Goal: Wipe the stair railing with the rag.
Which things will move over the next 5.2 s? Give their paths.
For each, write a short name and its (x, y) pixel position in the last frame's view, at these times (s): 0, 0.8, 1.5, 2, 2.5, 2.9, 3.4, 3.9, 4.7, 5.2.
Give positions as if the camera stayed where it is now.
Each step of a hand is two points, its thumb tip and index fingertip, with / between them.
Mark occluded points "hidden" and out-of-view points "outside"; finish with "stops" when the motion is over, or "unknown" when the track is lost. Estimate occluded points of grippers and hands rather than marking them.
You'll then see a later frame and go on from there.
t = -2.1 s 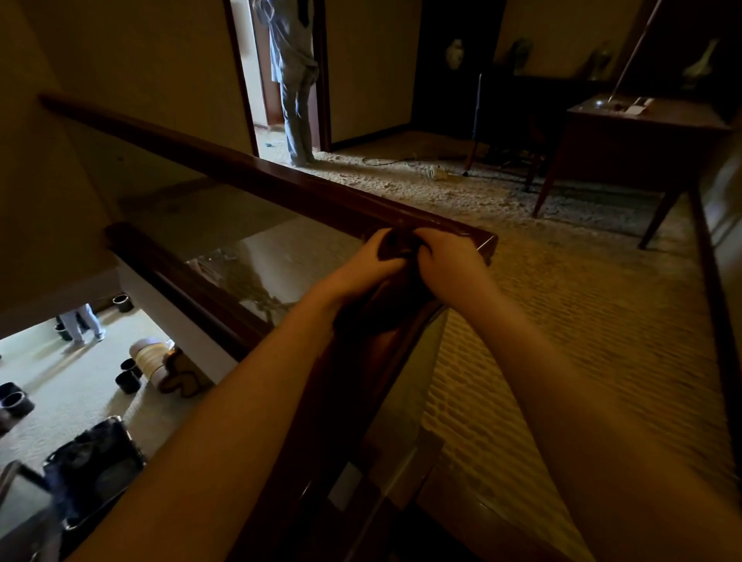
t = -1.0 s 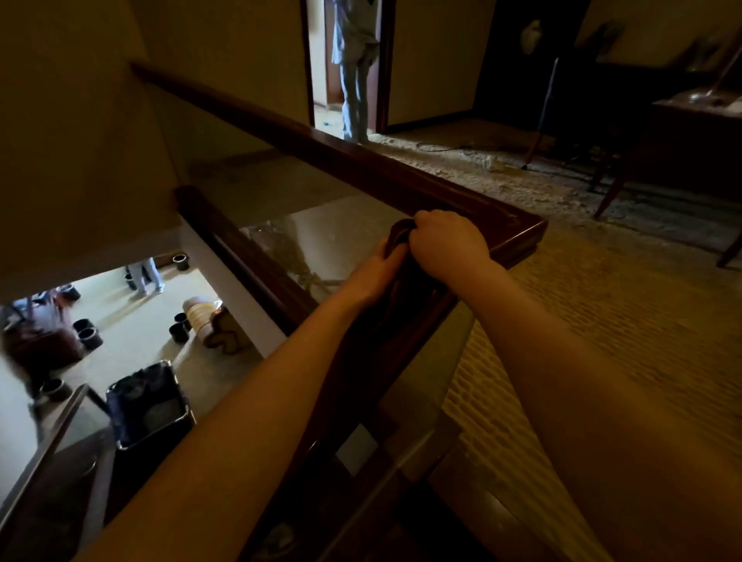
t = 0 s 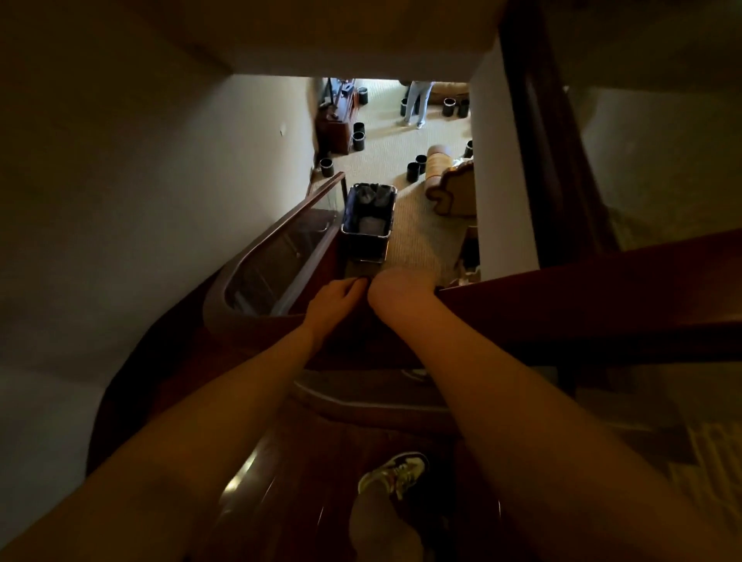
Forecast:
dark brown rag: (365, 307) outside outside hidden hidden outside outside outside outside outside
left hand: (365, 279)/(371, 289) outside unknown
right hand: (381, 296)/(388, 290) outside unknown

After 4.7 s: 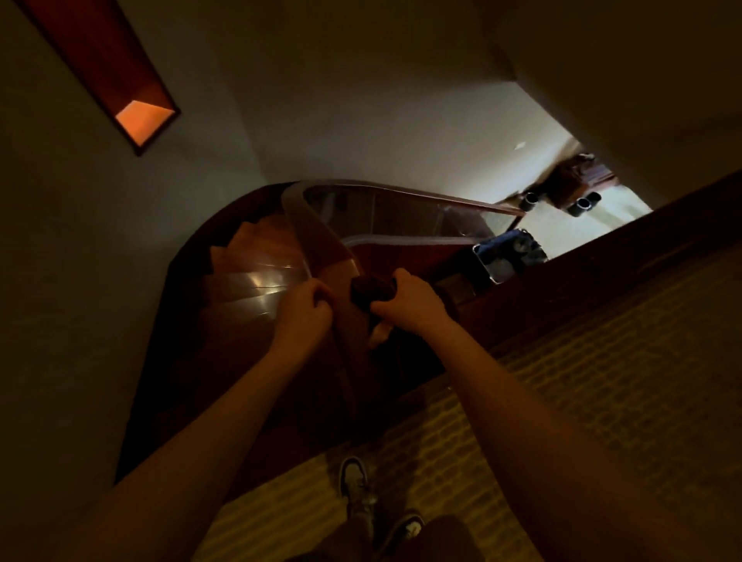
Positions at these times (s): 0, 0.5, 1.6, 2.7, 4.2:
dark brown rag: (383, 311) (401, 320) (492, 278) (523, 286) (514, 274)
left hand: (319, 305)/(337, 299) (351, 320)/(341, 283) (384, 324)/(365, 297) (484, 279)/(479, 284) (397, 311)/(370, 297)
right hand: (370, 306)/(387, 292) (378, 315)/(368, 298) (485, 272)/(465, 254) (525, 285)/(519, 248) (494, 260)/(484, 254)

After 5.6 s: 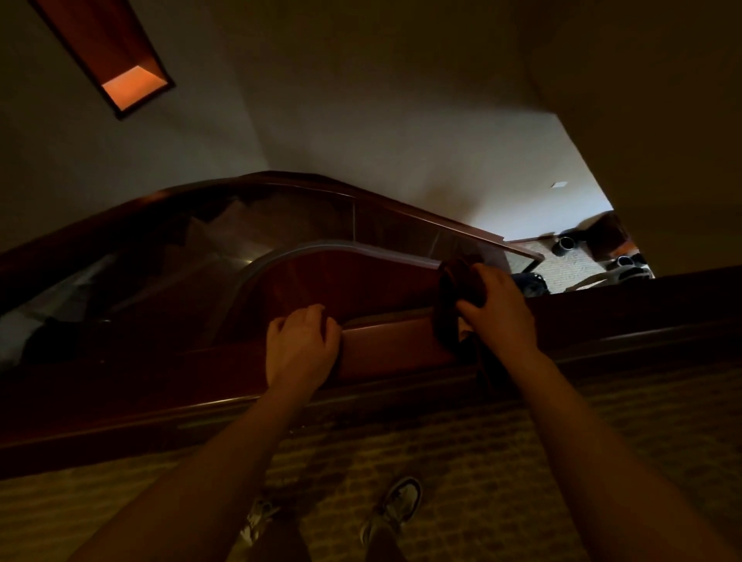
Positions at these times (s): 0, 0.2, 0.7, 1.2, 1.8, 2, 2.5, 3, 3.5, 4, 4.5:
dark brown rag: (459, 307) (450, 309) (327, 331) (154, 348) (212, 341) (106, 358) (189, 355) (422, 312) (513, 294) (504, 299) (277, 335)
left hand: (329, 314)/(322, 305) (334, 316)/(323, 304) (251, 321)/(258, 308) (68, 361)/(75, 344) (68, 363)/(88, 355) (88, 360)/(88, 355) (98, 354)/(114, 334) (383, 307)/(386, 299) (433, 297)/(428, 306) (426, 290)/(423, 286) (183, 336)/(174, 331)
right hand: (456, 301)/(469, 265) (437, 292)/(448, 269) (307, 311)/(324, 295) (117, 337)/(147, 328) (182, 322)/(210, 309) (75, 345)/(102, 335) (177, 355)/(193, 307) (422, 313)/(434, 275) (506, 286)/(515, 261) (495, 279)/(508, 266) (260, 317)/(280, 309)

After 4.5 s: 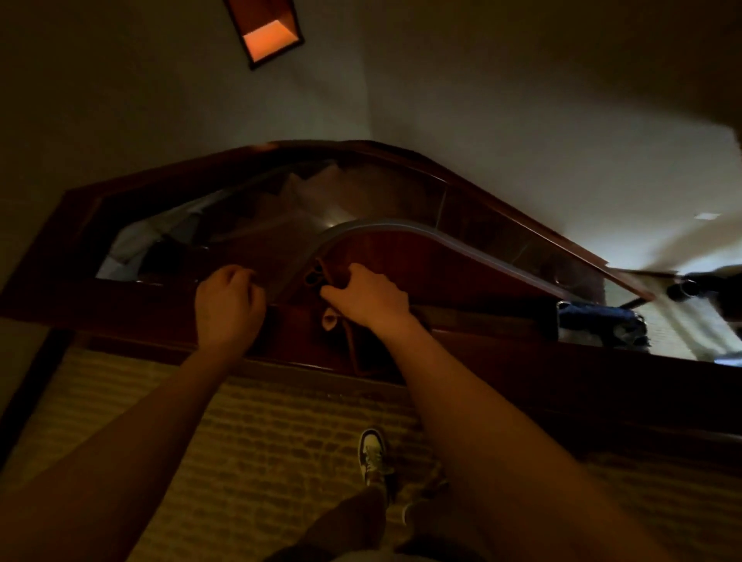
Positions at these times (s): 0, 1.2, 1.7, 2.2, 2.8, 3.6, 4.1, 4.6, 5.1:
dark brown rag: (334, 311) (263, 297) (467, 319) outside outside (599, 343) (407, 320) (489, 318) outside
left hand: (251, 287)/(245, 280) (210, 287)/(216, 287) (436, 313)/(444, 315) outside (634, 324)/(609, 311) (446, 312)/(426, 311) (386, 309)/(382, 296) (480, 310)/(471, 311) outside
right hand: (322, 289)/(344, 285) (246, 280)/(260, 273) (459, 314)/(472, 296) outside outside/(739, 329) (592, 329)/(590, 299) (384, 301)/(395, 292) (483, 312)/(484, 293) outside

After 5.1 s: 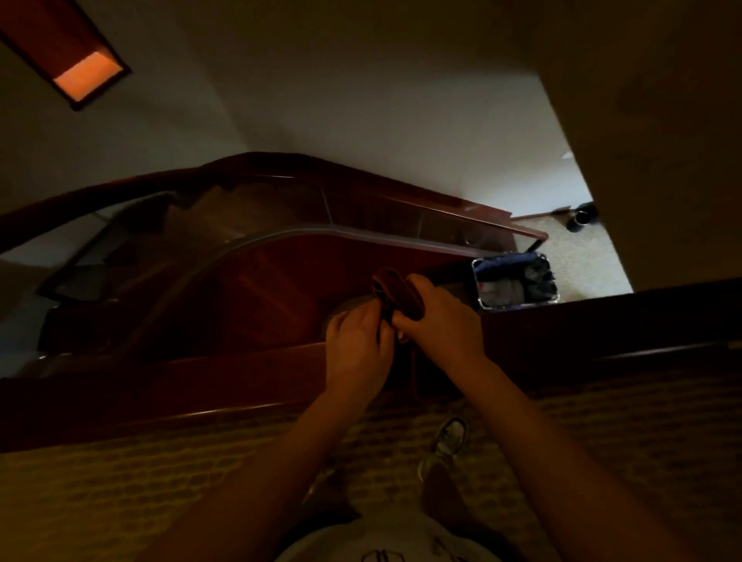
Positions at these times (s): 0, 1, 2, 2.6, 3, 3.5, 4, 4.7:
dark brown rag: (401, 311) (596, 280) (333, 333) (266, 339) (383, 327) (584, 303) (734, 268) (690, 285)
left hand: (384, 318)/(392, 316) (478, 308)/(472, 334) (213, 336)/(216, 328) (204, 337)/(197, 321) (270, 308)/(268, 295) (558, 282)/(568, 290) (614, 282)/(593, 297) (614, 280)/(602, 287)
right hand: (392, 309)/(401, 277) (588, 268)/(604, 249) (311, 320)/(316, 316) (250, 338)/(253, 311) (375, 323)/(371, 289) (584, 304)/(578, 267) (724, 276)/(734, 241) (671, 269)/(675, 272)

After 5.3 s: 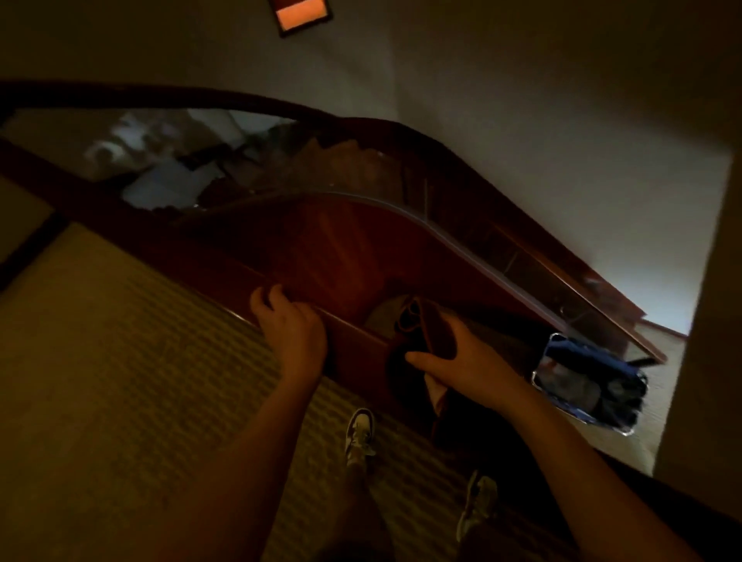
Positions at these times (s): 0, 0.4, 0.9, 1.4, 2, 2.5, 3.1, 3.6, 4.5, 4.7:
dark brown rag: (424, 353) (323, 301) (314, 290) (381, 321) (465, 370) outside outside (558, 424) (637, 447) outside
left hand: (291, 303)/(276, 285) (297, 300)/(283, 291) (298, 300)/(277, 287) (288, 314)/(287, 294) (422, 355)/(429, 360) (596, 422)/(577, 431) (590, 421)/(570, 438) (494, 383)/(469, 336) (492, 385)/(483, 368) (553, 396)/(542, 379)
right hand: (406, 351)/(422, 309) (305, 295)/(311, 272) (298, 279)/(297, 265) (369, 314)/(365, 293) (456, 380)/(489, 338) outside outside (553, 410)/(534, 380) (636, 440)/(602, 406) outside/(728, 453)

